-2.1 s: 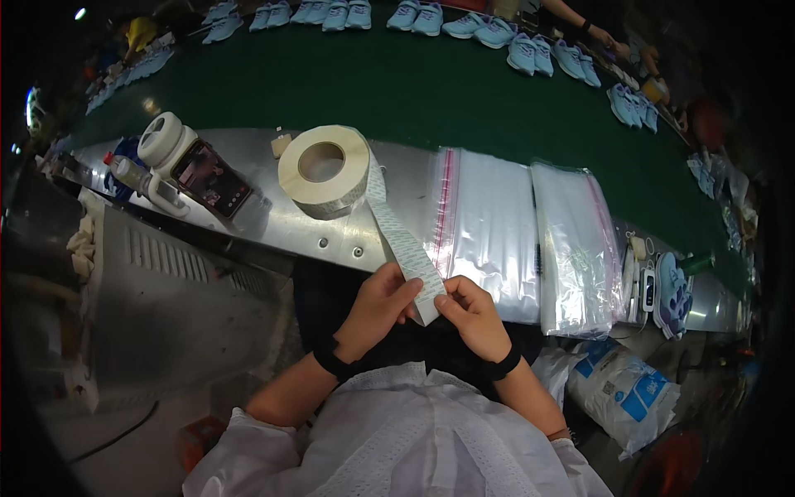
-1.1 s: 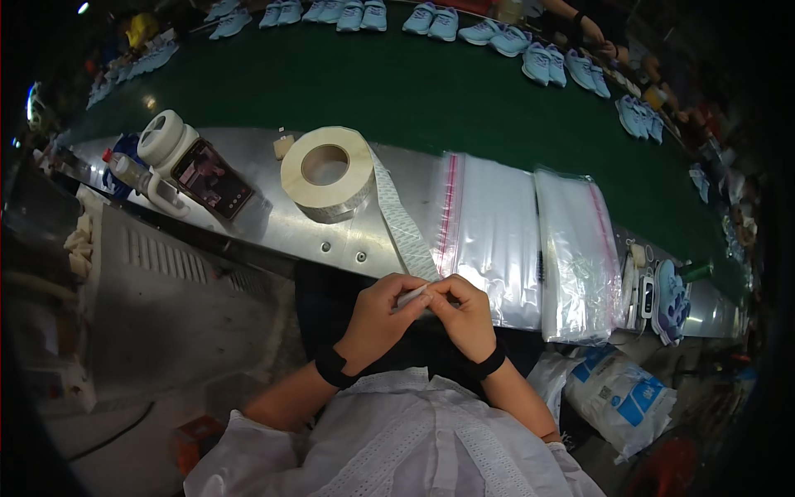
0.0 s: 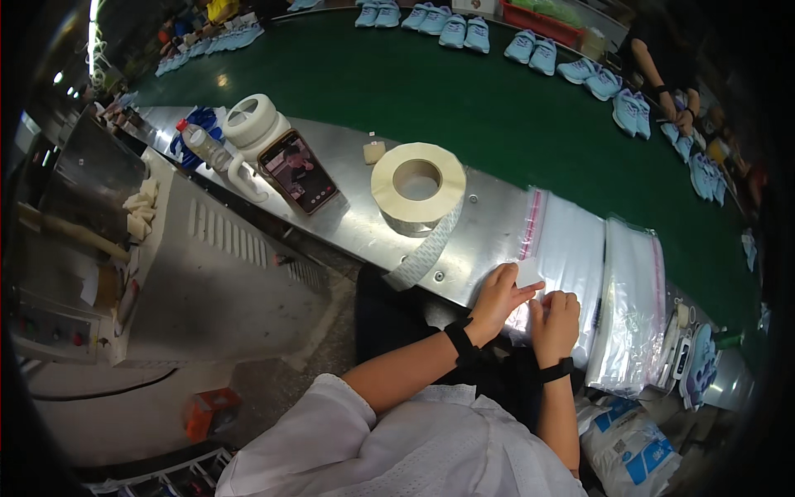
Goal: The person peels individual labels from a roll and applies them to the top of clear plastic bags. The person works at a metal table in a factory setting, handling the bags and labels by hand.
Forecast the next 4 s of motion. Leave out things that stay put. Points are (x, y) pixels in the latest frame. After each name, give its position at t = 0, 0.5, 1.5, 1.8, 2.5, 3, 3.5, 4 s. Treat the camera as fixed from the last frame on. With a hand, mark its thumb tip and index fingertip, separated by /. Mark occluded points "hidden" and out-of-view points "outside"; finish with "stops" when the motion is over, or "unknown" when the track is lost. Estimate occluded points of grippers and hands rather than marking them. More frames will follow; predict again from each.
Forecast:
small white label: (528, 272) (564, 303) hidden hidden hidden hidden hidden hidden
small white label: hidden hidden hidden (494, 344) (473, 362) (465, 343) (506, 303) (535, 286)
clear plastic bag: (562, 266) (570, 265) (630, 311) stops
left hand: (514, 264)/(522, 274) (570, 291)/(570, 291) (411, 306)/(406, 307) (491, 324)/(499, 325) (467, 342)/(470, 319) (475, 347)/(476, 331) (487, 287)/(498, 292) (529, 276)/(536, 282)
right hand: (540, 301)/(549, 305) (590, 312)/(589, 310) (657, 380)/(660, 378) (507, 337)/(508, 340) (483, 363)/(485, 357) (478, 340)/(480, 340) (521, 336)/(522, 339) (576, 319)/(575, 322)

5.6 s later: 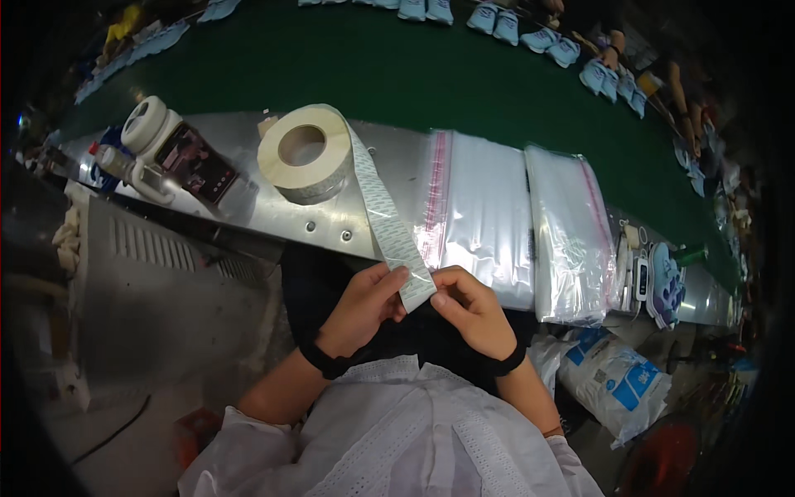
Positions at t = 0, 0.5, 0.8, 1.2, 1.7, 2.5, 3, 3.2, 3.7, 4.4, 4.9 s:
small white label: (419, 293) (391, 282) (404, 277) (405, 287) (395, 284) (410, 273) (451, 219) (436, 215) (452, 218) hidden hidden
clear plastic bag: (479, 217) (479, 217) (479, 217) (479, 217) (479, 217) (479, 217) (480, 211) (479, 211) (480, 214) (490, 206) (566, 229)
left hand: (401, 269)/(412, 280) (406, 281)/(398, 270) (404, 272)/(401, 270) (403, 263)/(406, 263) (397, 262)/(395, 259) (409, 267)/(410, 265) (429, 208)/(442, 216) (419, 205)/(440, 215) (443, 200)/(452, 212) (430, 214)/(449, 233) (313, 261)/(308, 247)
right hand: (437, 300)/(433, 288) (404, 281)/(403, 274) (410, 279)/(414, 277) (415, 273)/(423, 280) (409, 273)/(417, 274) (409, 284)/(418, 279) (458, 257)/(474, 255) (462, 255)/(475, 253) (504, 247)/(505, 252) (471, 285)/(478, 266) (608, 286)/(604, 295)

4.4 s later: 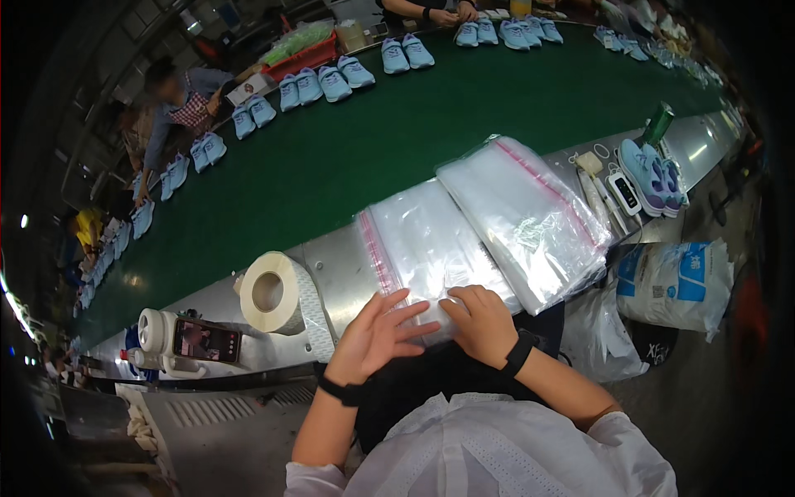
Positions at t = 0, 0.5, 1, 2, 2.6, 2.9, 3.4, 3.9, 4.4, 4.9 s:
small white label: hidden hidden (404, 362) (378, 375) (391, 379) (350, 344) (402, 279) (429, 257) hidden hidden
clear plastic bag: (426, 252) (517, 213) (508, 226) stops
clear plastic bag: hidden (428, 263) (428, 263) (428, 263) (428, 263) (428, 263) (428, 252) (419, 244) (419, 250) (424, 265)
left hand: (377, 294)/(409, 293) (331, 367)/(324, 357) (392, 349)/(401, 345) (388, 373)/(379, 361) (378, 369)/(379, 363) (341, 343)/(349, 337) (386, 285)/(397, 285) (438, 273)/(421, 265) (456, 260)/(465, 257) (322, 360)/(338, 352)
right hand: (453, 324)/(447, 306) (591, 231)/(593, 241) (407, 352)/(406, 343) (388, 368)/(386, 365) (394, 363)/(399, 361) (423, 366)/(432, 360) (444, 291)/(451, 282) (460, 265)/(463, 274) (454, 284)/(449, 276) (439, 318)/(440, 316)

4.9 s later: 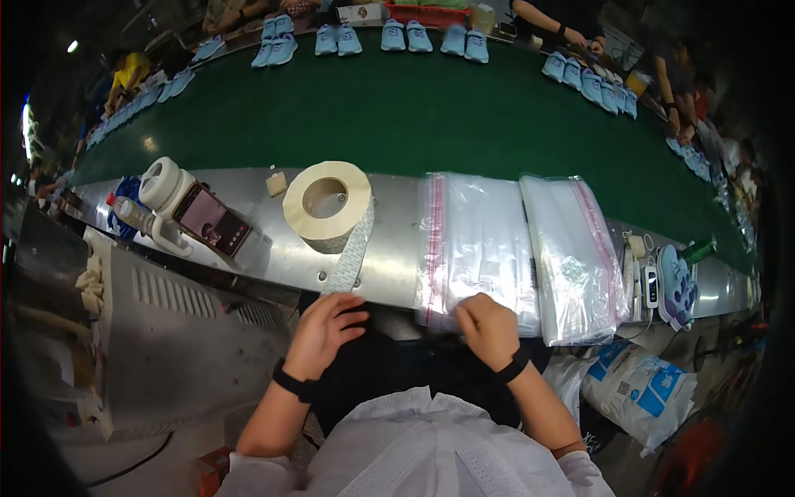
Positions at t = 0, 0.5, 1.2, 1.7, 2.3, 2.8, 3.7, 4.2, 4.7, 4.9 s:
roll of labels: (328, 205) (323, 207) (329, 201) (337, 195) stops
small white label: hidden hidden (452, 354) (391, 350) (389, 338) (382, 311) (458, 261) (491, 253) hidden hidden
clear plastic bag: (477, 252) (570, 261) stops
left hand: (336, 294)/(354, 294) (356, 326)/(354, 316) (330, 249)/(340, 245) (378, 335)/(375, 311) (388, 340)/(388, 325) (381, 302)/(380, 303) (439, 261)/(452, 261) (480, 245)/(490, 254) (461, 274)/(471, 282) (367, 304)/(383, 305)
right hand: (469, 307)/(469, 306) (622, 317)/(620, 320) (457, 346)/(464, 352) (401, 345)/(409, 343) (402, 338)/(401, 334) (425, 342)/(426, 340) (481, 283)/(490, 282) (521, 275)/(513, 282) (472, 327)/(477, 297) (462, 315)/(461, 312)

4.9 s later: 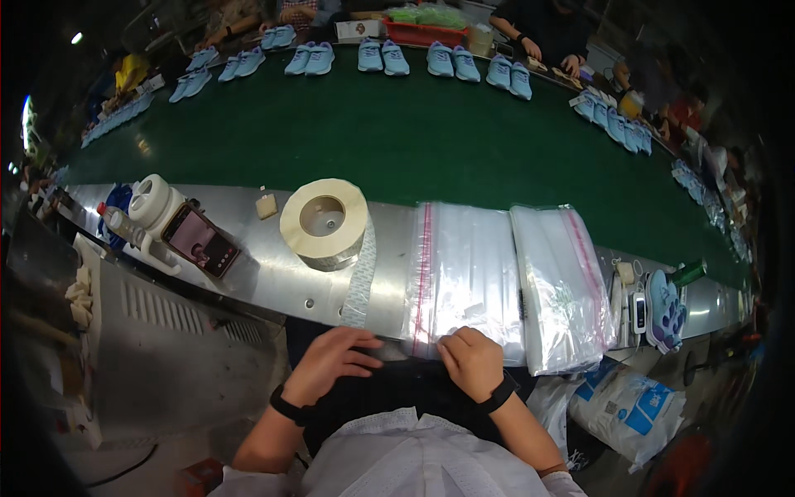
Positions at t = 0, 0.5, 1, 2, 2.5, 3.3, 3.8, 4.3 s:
small white label: hidden hidden (407, 371) (401, 355) (407, 326) (486, 299) (485, 306) hidden
clear plastic bag: (465, 278) (556, 292) (561, 290) (561, 290) (561, 290) (561, 290) (561, 290) hidden
clear plastic bag: hidden (472, 283) (472, 283) (472, 283) (472, 283) (469, 268) (469, 280) (558, 288)
left hand: (355, 333)/(370, 334) (364, 355)/(365, 351) (398, 327)/(413, 325) (403, 356)/(403, 350) (396, 319)/(403, 316) (491, 288)/(493, 296) (340, 310)/(343, 297) (395, 334)/(394, 341)
right hand: (449, 345)/(448, 342) (611, 343)/(607, 348) (427, 367)/(425, 365) (413, 358)/(417, 356) (437, 364)/(443, 361) (493, 323)/(496, 318) (464, 330)/(463, 330) (587, 345)/(588, 346)

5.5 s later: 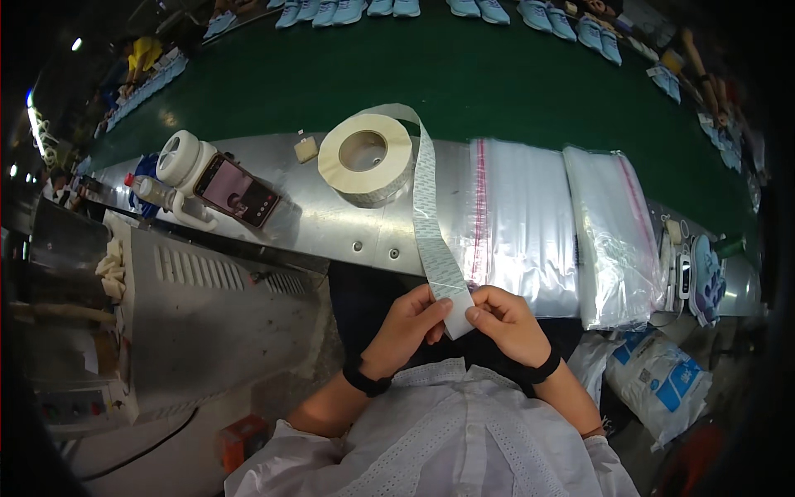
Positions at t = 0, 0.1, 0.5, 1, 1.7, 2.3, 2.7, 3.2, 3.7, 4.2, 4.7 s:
roll of labels: (365, 159) (365, 159) (349, 161) (360, 157) (365, 159) stops
small white label: (460, 322) (458, 324) (440, 313) (442, 252) (495, 239) (516, 232) (537, 247) hidden hidden hidden hidden
clear plastic bag: (522, 226) (522, 226) (522, 226) (522, 226) (522, 215) (516, 213) (525, 210) (522, 222) (615, 241) stops
left hand: (449, 303)/(458, 300) (452, 310)/(458, 306) (454, 319)/(447, 301) (440, 258)/(439, 257) (494, 236)/(500, 233) (511, 219)/(518, 222) (546, 230)/(547, 242) (486, 279)/(494, 274) (375, 278)/(371, 259) (441, 276)/(447, 278) (468, 299)/(463, 286)
right hand: (470, 309)/(464, 311) (469, 308)/(463, 308) (454, 304)/(455, 303) (477, 309)/(480, 314) (522, 258)/(528, 259) (547, 255)/(542, 260) (544, 265)/(543, 257) (508, 275)/(508, 272) (665, 306)/(661, 308) (467, 311)/(466, 307) (463, 294)/(469, 297)

